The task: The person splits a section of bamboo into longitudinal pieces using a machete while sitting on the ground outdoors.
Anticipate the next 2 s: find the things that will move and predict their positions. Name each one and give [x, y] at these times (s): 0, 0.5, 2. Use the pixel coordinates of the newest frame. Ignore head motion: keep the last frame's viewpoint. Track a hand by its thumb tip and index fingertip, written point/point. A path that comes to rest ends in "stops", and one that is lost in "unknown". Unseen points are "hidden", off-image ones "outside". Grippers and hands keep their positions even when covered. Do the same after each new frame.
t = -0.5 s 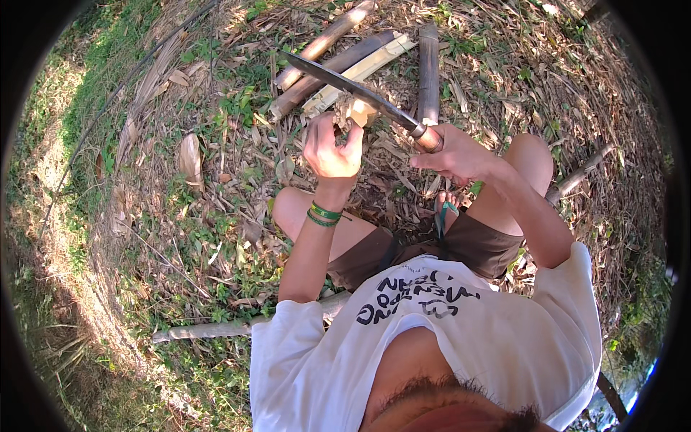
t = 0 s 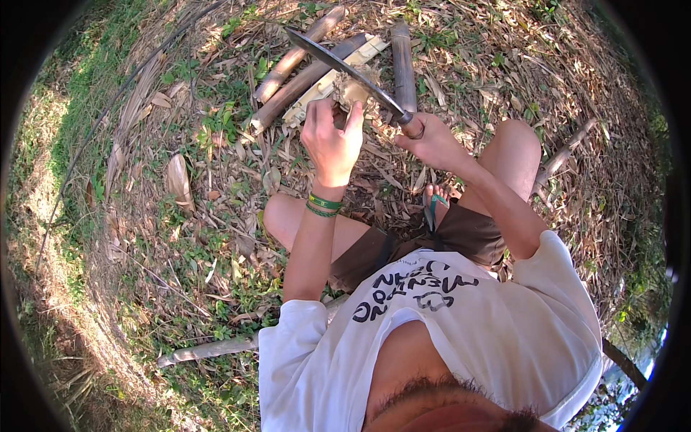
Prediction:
machete with wooden handle: [358, 79] [343, 107] [224, 165]
partly split bamboo section: [351, 97] [332, 119] [275, 148]
left hand: [353, 111]/[335, 105] outside [273, 168]/[266, 176]
right hand: [398, 140]/[412, 138] [387, 151]/[394, 144] [325, 113]/[330, 116]

